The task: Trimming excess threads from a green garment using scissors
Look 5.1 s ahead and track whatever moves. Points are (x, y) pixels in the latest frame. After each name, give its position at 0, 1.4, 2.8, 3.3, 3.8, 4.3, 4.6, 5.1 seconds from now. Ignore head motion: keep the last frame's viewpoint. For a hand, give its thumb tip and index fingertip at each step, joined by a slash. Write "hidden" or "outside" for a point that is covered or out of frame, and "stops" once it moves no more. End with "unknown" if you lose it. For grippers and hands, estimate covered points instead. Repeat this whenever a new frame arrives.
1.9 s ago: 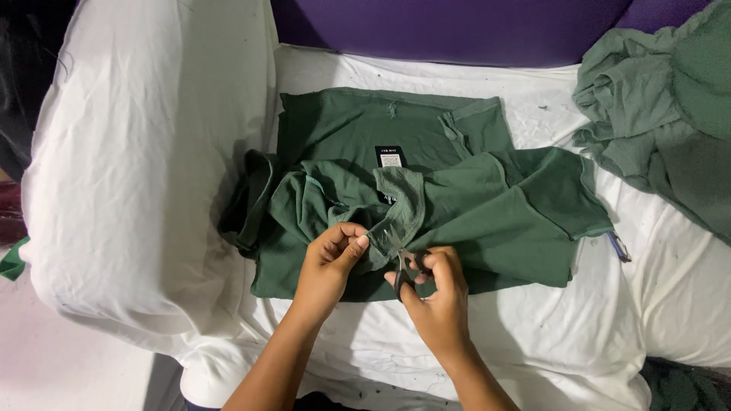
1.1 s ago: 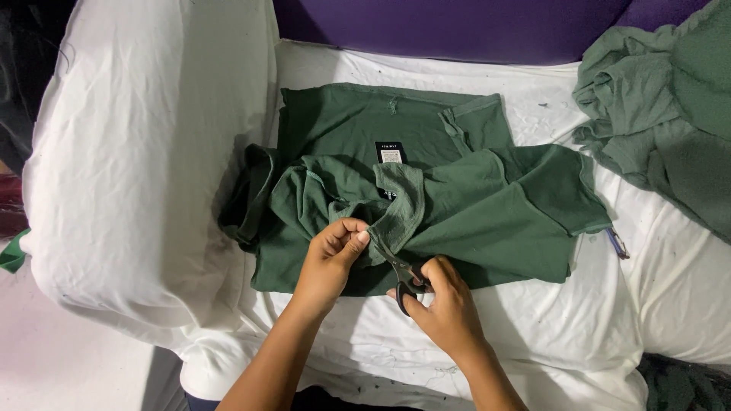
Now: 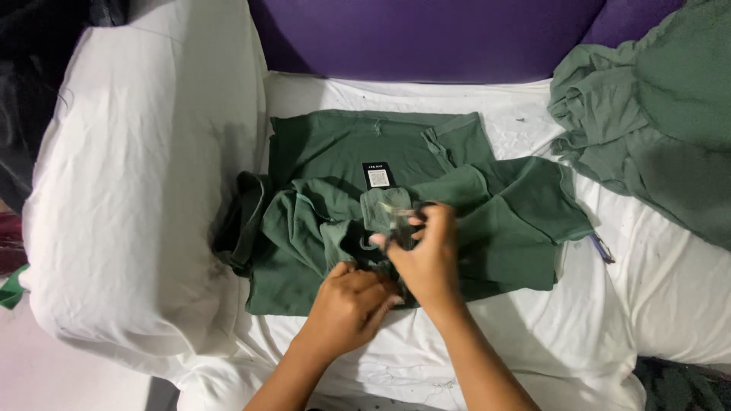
black-handled scissors: (400, 223) (496, 254) (417, 270) (462, 281) (520, 272) (538, 286) (516, 232) (457, 236)
left hand: (398, 296)/(391, 297) (294, 230)/(304, 221) (285, 243)/(305, 218) (309, 296)/(330, 249) (300, 334)/(306, 307) (310, 345)/(325, 310) (314, 268)/(307, 240) (298, 234)/(298, 233)
right hand: (376, 241)/(417, 218) (473, 266)/(502, 253) (406, 278)/(431, 265) (449, 289)/(472, 276) (504, 273)/(529, 267) (515, 288)/(541, 287) (479, 233)/(513, 226) (439, 244)/(468, 229)

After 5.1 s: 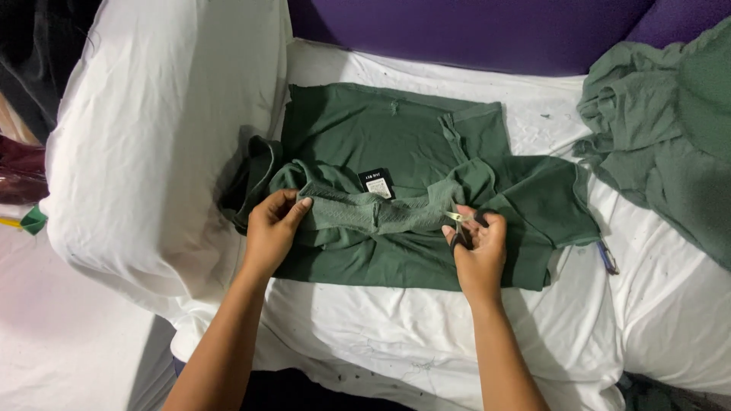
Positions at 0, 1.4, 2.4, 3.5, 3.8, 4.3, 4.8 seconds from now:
green shirt with tag: (405, 194) (412, 199) (405, 190) (401, 192) (401, 192) (400, 195) (402, 209)
black-handled scissors: (463, 224) (480, 271) (391, 267) (379, 277) (411, 246) (454, 258) (455, 326)
left hand: (306, 199)/(307, 199) (299, 231)/(290, 199) (309, 232)/(309, 238) (322, 282)/(319, 292) (335, 313)/(324, 319) (339, 270)/(343, 269) (320, 279)/(336, 272)
right hand: (443, 229)/(474, 218) (458, 263)/(473, 266) (369, 280)/(376, 277) (366, 291)/(372, 283) (394, 251)/(417, 250) (443, 259)/(468, 266) (458, 333)/(459, 315)

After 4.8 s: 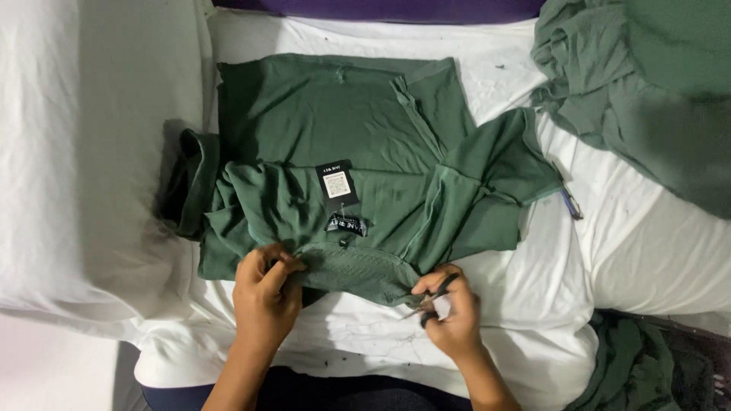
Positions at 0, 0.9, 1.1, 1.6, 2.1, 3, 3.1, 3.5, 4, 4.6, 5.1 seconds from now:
green shirt with tag: (360, 188) (357, 197) (358, 194) (353, 184) (343, 81) (323, 166) (325, 165) (322, 163) (324, 162) (314, 162) (300, 171)
black-handled scissors: (429, 301) (449, 270) (423, 283) (454, 159) (651, 20) (466, 212) (467, 211) (368, 173) (427, 250) (472, 223) (411, 272)
left hand: (283, 277)/(298, 267) (286, 310)/(297, 298) (361, 305)/(362, 268) (370, 260)/(380, 255) (205, 39)/(210, 22) (301, 249)/(304, 235) (299, 249)/(300, 243) (302, 252)/(304, 246) (296, 258)/(300, 250) (244, 258)/(240, 241) (343, 287)/(369, 258)
right hand: (434, 307)/(432, 290) (433, 268)/(454, 267) (412, 283)/(434, 280) (433, 176)/(472, 166) (573, 20)/(630, 31) (446, 210)/(473, 214) (449, 205)/(476, 205) (374, 182)/(381, 168) (420, 244)/(421, 251) (458, 223)/(484, 216) (390, 275)/(403, 259)

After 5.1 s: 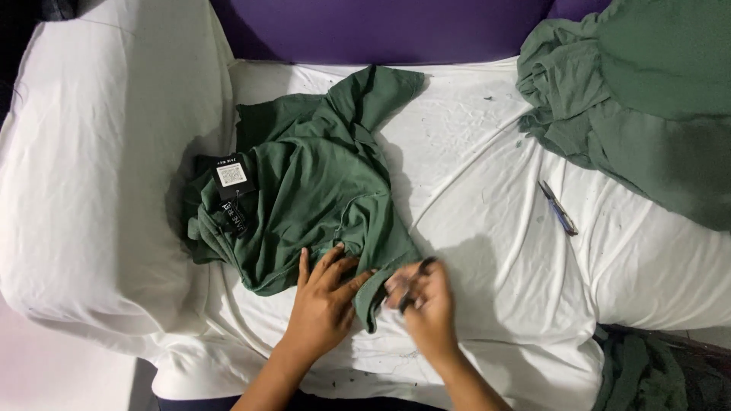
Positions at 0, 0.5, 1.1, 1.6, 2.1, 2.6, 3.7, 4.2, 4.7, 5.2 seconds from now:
green shirt with tag: (308, 194) (307, 189) (310, 193) (297, 195) (303, 183) (320, 165) (337, 192) (340, 185) (346, 157) (321, 149)
black-handled scissors: (411, 285) (410, 269) (428, 298) (394, 171) (456, 134) (522, 151) (433, 213) (483, 226) (493, 145) (511, 211)
left hand: (348, 301)/(371, 272) (351, 290)/(372, 276) (328, 304)/(362, 281) (264, 295)/(268, 275) (288, 276)/(277, 234) (279, 198)/(261, 185) (278, 269)/(279, 218) (270, 281)/(251, 205) (262, 135)/(243, 126) (196, 181)/(173, 145)
right hand: (392, 288)/(404, 273) (403, 273)/(410, 260) (414, 313)/(414, 305) (381, 182)/(394, 178) (435, 134)/(447, 133) (478, 152)/(487, 148) (413, 212)/(431, 205) (468, 231)/(487, 216) (469, 139)/(497, 139) (481, 203)/(499, 218)

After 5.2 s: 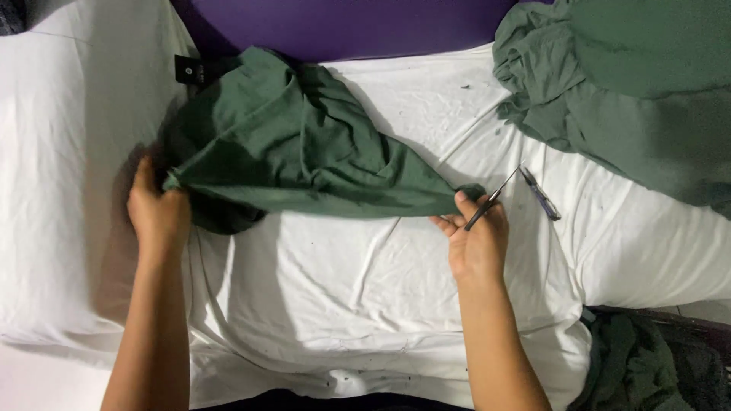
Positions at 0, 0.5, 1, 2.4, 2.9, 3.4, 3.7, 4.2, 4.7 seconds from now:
green shirt with tag: (297, 151) (298, 160) (289, 179) (284, 187) (311, 95) (324, 197) (326, 190) (315, 189) (323, 186)
black-handled scissors: (491, 200) (470, 244) (430, 206) (466, 113) (651, 106) (407, 220) (393, 220) (409, 241) (372, 319)
left hand: (173, 191)/(147, 156) (322, 237)/(325, 229) (260, 271)/(246, 255) (228, 249)/(224, 236) (172, 143)/(197, 128) (226, 272)/(244, 249) (279, 255)/(277, 227) (313, 255)/(309, 234) (369, 321)/(372, 307)
right hand: (461, 195)/(480, 208) (442, 238)/(469, 241) (406, 217)/(440, 203) (425, 108)/(456, 107) (652, 66)/(673, 55) (386, 223)/(409, 205) (369, 232)/(388, 212) (386, 251)/(404, 232) (386, 324)/(383, 307)

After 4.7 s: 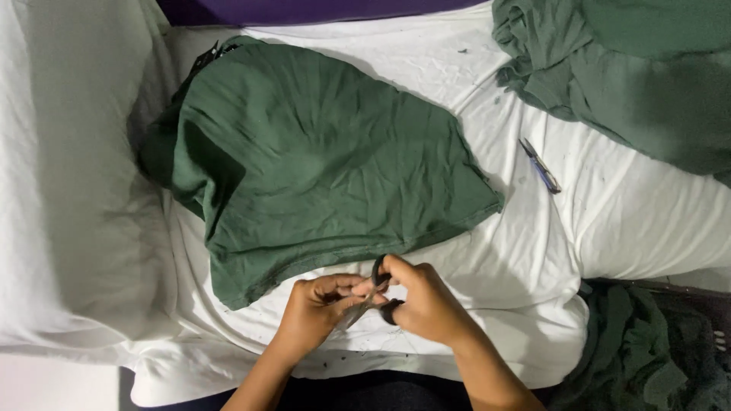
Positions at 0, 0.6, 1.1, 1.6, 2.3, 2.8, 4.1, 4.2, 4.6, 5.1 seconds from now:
green shirt with tag: (314, 160) (315, 162) (318, 157) (319, 157) (321, 174) (326, 194) (310, 198) (307, 196) (316, 193) (307, 190)
black-handled scissors: (371, 298) (467, 231) (467, 250) (484, 245) (528, 224) (575, 236) (320, 161) (336, 204) (386, 308) (380, 286)
left hand: (368, 300)/(370, 285) (282, 285)/(282, 259) (267, 274)/(270, 259) (271, 270)/(272, 265) (281, 292)/(275, 265) (257, 304)/(265, 303) (235, 213)/(213, 185) (236, 214)/(217, 185) (286, 255)/(265, 215) (304, 300)/(308, 291)
right hand: (386, 303)/(383, 286) (469, 244)/(479, 219) (460, 272)/(458, 252) (458, 254)/(475, 241) (505, 223)/(533, 207) (532, 239)/(555, 227) (301, 175)/(321, 161) (316, 216)/(330, 203) (397, 318)/(391, 305) (370, 309)/(367, 261)

